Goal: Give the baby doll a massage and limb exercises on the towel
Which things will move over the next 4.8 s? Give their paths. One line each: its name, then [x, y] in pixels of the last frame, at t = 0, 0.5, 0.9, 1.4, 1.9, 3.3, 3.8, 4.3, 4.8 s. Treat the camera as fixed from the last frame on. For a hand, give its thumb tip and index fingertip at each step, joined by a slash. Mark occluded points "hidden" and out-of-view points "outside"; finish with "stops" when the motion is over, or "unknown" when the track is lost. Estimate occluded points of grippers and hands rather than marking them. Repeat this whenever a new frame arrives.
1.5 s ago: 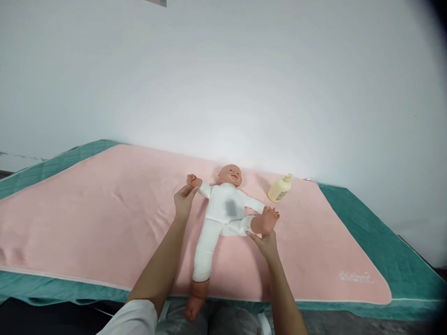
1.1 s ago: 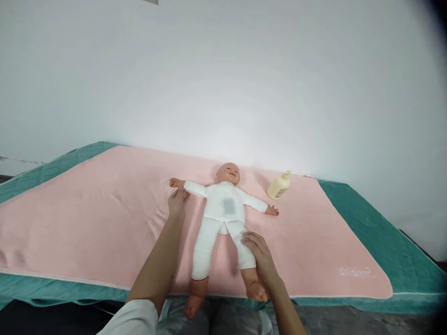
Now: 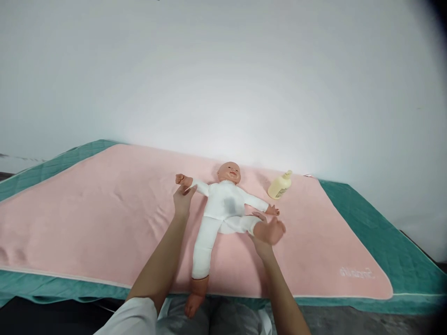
left hand: [196, 185]/[192, 182] [216, 200]/[212, 190] [220, 210]/[218, 198] [220, 209]/[219, 200] [216, 200]/[215, 195] unknown
right hand: [251, 218]/[250, 216] [240, 204]/[236, 204] [233, 201]/[231, 199] [231, 200]/[230, 202] [234, 201]/[231, 199] [239, 253]/[231, 254] [239, 254]/[231, 244] unknown

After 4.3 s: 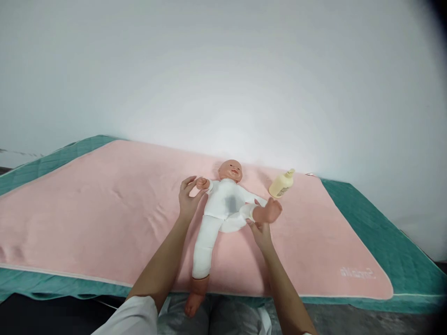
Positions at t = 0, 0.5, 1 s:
left hand: [205, 188]/[200, 181] [219, 202]/[220, 193] [222, 210]/[222, 199]

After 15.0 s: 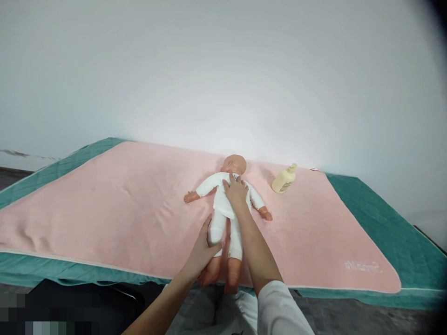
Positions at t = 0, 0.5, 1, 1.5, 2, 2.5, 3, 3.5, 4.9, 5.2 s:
left hand: [220, 238]/[210, 215] [217, 237]/[220, 219] [237, 190]/[239, 180] [229, 206]/[233, 207] [232, 206]/[234, 209] [233, 206]/[238, 201] [232, 204]/[234, 197] [230, 203]/[233, 201] [231, 194]/[232, 192] [229, 189]/[233, 185]
right hand: [225, 180]/[231, 174] [226, 180]/[231, 174] [247, 182]/[245, 176] [241, 210]/[233, 209] [239, 210]/[234, 209] [242, 207]/[234, 203] [239, 203]/[233, 201] [237, 203]/[231, 200] [237, 194]/[232, 191] [238, 194]/[235, 186]

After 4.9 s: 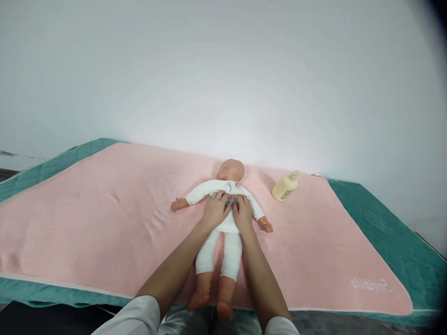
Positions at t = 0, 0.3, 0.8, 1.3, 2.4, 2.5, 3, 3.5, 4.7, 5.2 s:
left hand: [229, 203]/[231, 200] [227, 198]/[231, 194] [229, 201]/[234, 194] [230, 198]/[232, 193] [231, 194]/[232, 187] [230, 195]/[232, 188] [230, 194]/[232, 187] [230, 194]/[232, 187] [225, 222]/[227, 222] [224, 221]/[227, 214]
right hand: [236, 203]/[231, 199] [237, 203]/[234, 194] [234, 204]/[231, 193] [235, 201]/[231, 191] [235, 194]/[231, 187] [235, 194]/[230, 188] [235, 194]/[231, 187] [235, 194]/[230, 187] [233, 223]/[226, 223] [233, 221]/[227, 214]

